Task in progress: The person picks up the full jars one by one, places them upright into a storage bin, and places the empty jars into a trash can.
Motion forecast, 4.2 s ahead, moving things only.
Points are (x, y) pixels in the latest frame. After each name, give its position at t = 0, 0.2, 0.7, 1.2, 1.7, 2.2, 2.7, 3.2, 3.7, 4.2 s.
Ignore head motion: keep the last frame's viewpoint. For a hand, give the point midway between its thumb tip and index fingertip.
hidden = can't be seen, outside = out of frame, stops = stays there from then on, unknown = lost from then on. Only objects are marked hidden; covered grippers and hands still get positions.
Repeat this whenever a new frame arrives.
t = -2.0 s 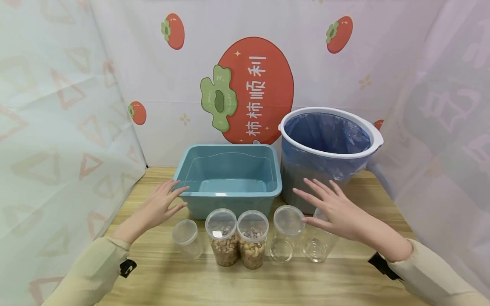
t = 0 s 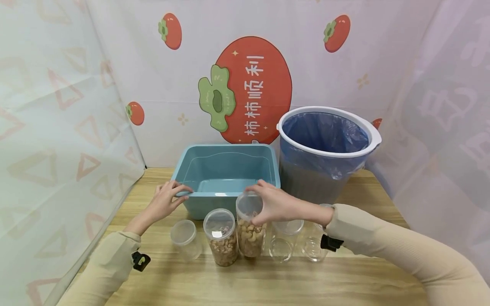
clear lidded jar of nuts: (251, 225) (252, 215) (255, 188) (256, 165) (254, 155) (252, 162) (255, 170) (256, 176) (257, 181) (257, 182)
right hand: (247, 208) (250, 195) (252, 164) (252, 135) (250, 127) (248, 138) (251, 152) (252, 162) (253, 170) (253, 173)

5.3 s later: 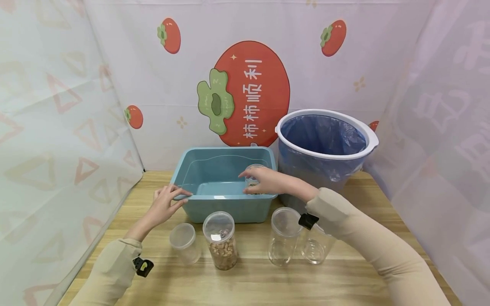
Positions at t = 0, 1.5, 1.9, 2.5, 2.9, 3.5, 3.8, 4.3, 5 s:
clear lidded jar of nuts: (221, 241) (221, 241) (221, 241) (223, 242) (224, 241) (225, 225) (225, 214) (225, 194) (226, 171)
right hand: (240, 186) (210, 231) (210, 234) (212, 235) (215, 230) (216, 210) (215, 197) (215, 173) (216, 145)

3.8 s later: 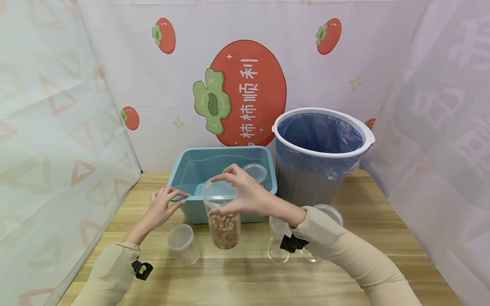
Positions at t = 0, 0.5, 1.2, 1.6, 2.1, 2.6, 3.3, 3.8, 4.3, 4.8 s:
clear lidded jar of nuts: (223, 214) (222, 194) (223, 171) (222, 161) (223, 159) (223, 169) (223, 179) (224, 184) (223, 187) (224, 188)
right hand: (212, 198) (211, 174) (212, 145) (212, 134) (213, 135) (212, 147) (213, 165) (214, 174) (214, 181) (216, 182)

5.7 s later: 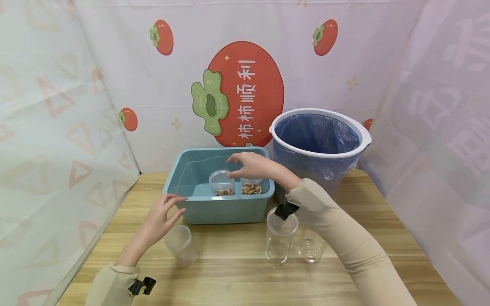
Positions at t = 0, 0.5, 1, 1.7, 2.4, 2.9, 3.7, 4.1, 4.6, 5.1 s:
empty frosted plastic jar: (181, 245) (181, 245) (181, 245) (181, 245) (182, 245) (183, 245) (187, 224) (193, 213) (205, 194) (218, 170)
left hand: (184, 207) (184, 222) (181, 233) (181, 238) (182, 239) (182, 239) (180, 219) (180, 208) (191, 190) (204, 165)
right hand: (226, 170) (262, 155) (315, 152) (339, 159) stops

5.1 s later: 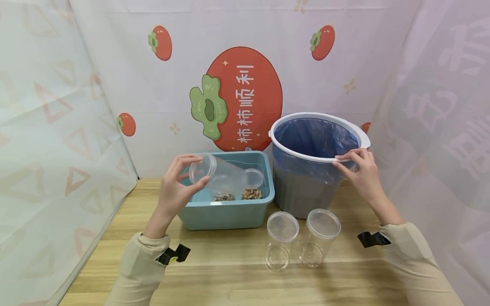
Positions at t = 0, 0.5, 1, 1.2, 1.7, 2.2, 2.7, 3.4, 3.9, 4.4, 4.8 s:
empty frosted plastic jar: (218, 175) (240, 146) (263, 126) (269, 124) (281, 124) (294, 142) hidden hidden hidden hidden hidden
left hand: (204, 170) (226, 139) (254, 118) (261, 114) (278, 116) (282, 133) (277, 158) (278, 191) (277, 213) (278, 226) (282, 233)

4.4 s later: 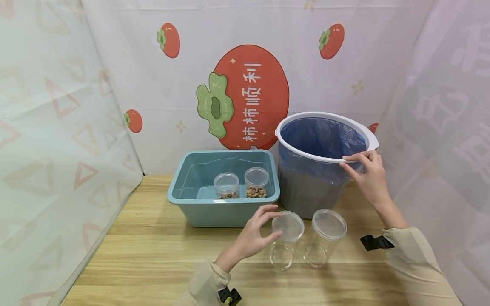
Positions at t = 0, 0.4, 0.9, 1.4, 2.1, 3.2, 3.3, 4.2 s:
empty clear lidded jar: (285, 241) (285, 241) (285, 240) (285, 241) (280, 233) (271, 192) (270, 187) (264, 135)
left hand: (284, 226) (287, 233) (292, 236) (292, 236) (284, 225) (267, 182) (265, 176) (255, 118)

